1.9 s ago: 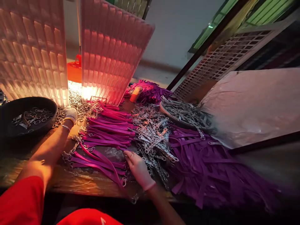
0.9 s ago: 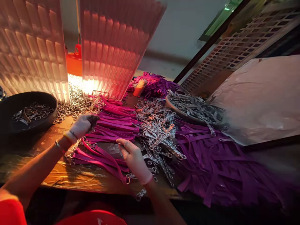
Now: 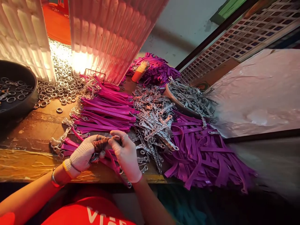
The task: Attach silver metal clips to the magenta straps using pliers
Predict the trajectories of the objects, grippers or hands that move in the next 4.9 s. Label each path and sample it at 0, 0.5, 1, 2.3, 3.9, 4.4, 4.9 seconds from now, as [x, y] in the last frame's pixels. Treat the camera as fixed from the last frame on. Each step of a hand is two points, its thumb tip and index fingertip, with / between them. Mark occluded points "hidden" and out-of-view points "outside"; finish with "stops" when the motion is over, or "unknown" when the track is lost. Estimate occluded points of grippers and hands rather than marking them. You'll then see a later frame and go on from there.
handful of metal rings: [96, 156] [92, 164] [96, 161] [113, 144] hidden hidden hidden
silver metal clip: [114, 138] [108, 151] [110, 148] [125, 145] [128, 165] [136, 162] [136, 159]
magenta strap: hidden hidden hidden [107, 138] [107, 149] [107, 156] [103, 163]
left hand: [107, 139]/[107, 144] [108, 149]/[105, 157] [111, 150]/[107, 155] [121, 139]/[119, 142] [94, 135]/[93, 137] unknown
right hand: [111, 139]/[110, 133] [108, 150]/[103, 145] [112, 151]/[113, 157] [131, 149]/[126, 141] [125, 169]/[130, 157] [137, 172]/[135, 163] [148, 142]/[145, 140]

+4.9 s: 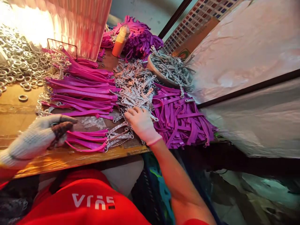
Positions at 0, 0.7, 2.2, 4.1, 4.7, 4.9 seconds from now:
handful of metal rings: hidden [81, 143] hidden [54, 138] [75, 142] [72, 143]
silver metal clip: hidden [90, 127] [108, 128] [117, 138] hidden hidden
magenta strap: hidden hidden [78, 116] [84, 153] stops
silver metal clip: hidden hidden hidden [118, 104] [102, 115] [89, 124]
right hand: [127, 120]/[125, 119] [86, 131]/[83, 124] [108, 130]/[105, 130] [119, 109]/[121, 106] [100, 117]/[97, 111] [85, 131]/[83, 121]

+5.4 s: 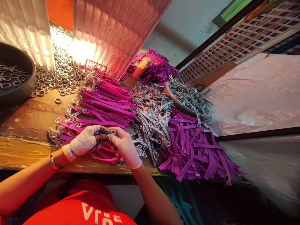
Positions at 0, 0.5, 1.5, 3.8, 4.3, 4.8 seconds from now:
handful of metal rings: [96, 145] [95, 149] hidden [97, 139] [102, 143] [101, 148]
silver metal clip: [113, 133] [111, 138] [135, 139] [138, 151] hidden hidden
magenta strap: hidden [99, 121] [96, 121] [107, 155] hidden hidden
silver metal clip: hidden hidden hidden hidden [137, 132] [124, 132]
left hand: [111, 136]/[110, 135] [114, 136]/[107, 144] [123, 125]/[123, 125] [109, 126]/[114, 130] [115, 136]/[118, 132] [118, 135]/[117, 136]
right hand: [107, 134]/[106, 132] [112, 139]/[108, 137] [134, 142]/[130, 137] [153, 128]/[152, 125] [143, 130]/[139, 127] [119, 134]/[119, 130]

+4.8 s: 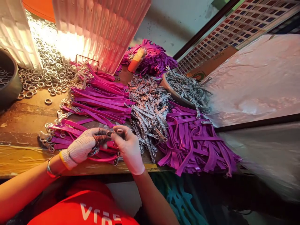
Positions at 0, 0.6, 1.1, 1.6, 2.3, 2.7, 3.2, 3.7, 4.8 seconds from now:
handful of metal rings: [94, 150] [92, 157] [97, 153] [95, 152] [93, 151] [94, 150] [95, 149] [96, 148] hidden
silver metal clip: [116, 132] [111, 142] [117, 144] [126, 136] [113, 137] [111, 137] [129, 140] [130, 153] hidden
magenta strap: [94, 116] [94, 116] [94, 116] [88, 123] [88, 123] [89, 124] [93, 126] [93, 129] [93, 129]
silver metal clip: hidden hidden hidden hidden hidden hidden hidden [145, 138] [111, 156]
left hand: [110, 135]/[111, 136] [109, 141]/[103, 151] [114, 139]/[110, 144] [106, 127]/[109, 128] [111, 137]/[104, 146] [106, 145]/[107, 147] [108, 146]/[108, 152] [108, 129]/[112, 137] [105, 161]/[105, 161]
right hand: [112, 134]/[112, 129] [110, 143]/[107, 142] [115, 145]/[114, 148] [125, 139]/[122, 132] [115, 140]/[112, 135] [114, 139]/[112, 133] [111, 149]/[115, 147] [145, 138]/[147, 135] [113, 157]/[108, 153]

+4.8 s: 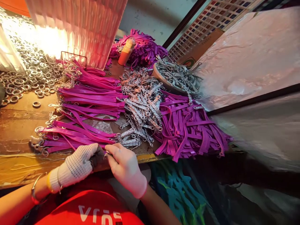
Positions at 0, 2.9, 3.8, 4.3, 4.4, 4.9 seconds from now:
silver metal clip: [106, 154] [113, 142] [101, 133] [107, 126] [107, 130] [110, 138]
magenta strap: hidden [85, 123] [74, 127] [92, 124] [82, 127] [80, 127]
left hand: [101, 159]/[101, 159] [111, 130]/[111, 131] [103, 134]/[98, 138] unknown
right hand: [109, 154]/[104, 150] [102, 150]/[104, 146] [107, 136]/[106, 134] [104, 133]/[106, 129] [105, 136]/[108, 132] [104, 142]/[112, 139]

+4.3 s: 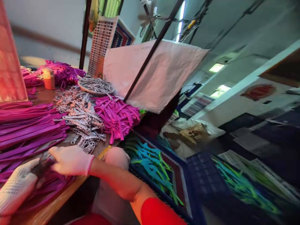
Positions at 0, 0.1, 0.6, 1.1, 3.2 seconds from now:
handful of metal rings: hidden hidden hidden [35, 179] [19, 203]
silver metal clip: [49, 154] [52, 159] [62, 163] [79, 161] hidden
magenta strap: [30, 164] [16, 176] [16, 178] [36, 198] hidden
silver metal clip: hidden hidden hidden [68, 121] [32, 166]
right hand: [52, 164]/[55, 158] [56, 166]/[59, 160] [58, 173]/[69, 164] [69, 123]/[69, 121] [19, 174]/[28, 166]

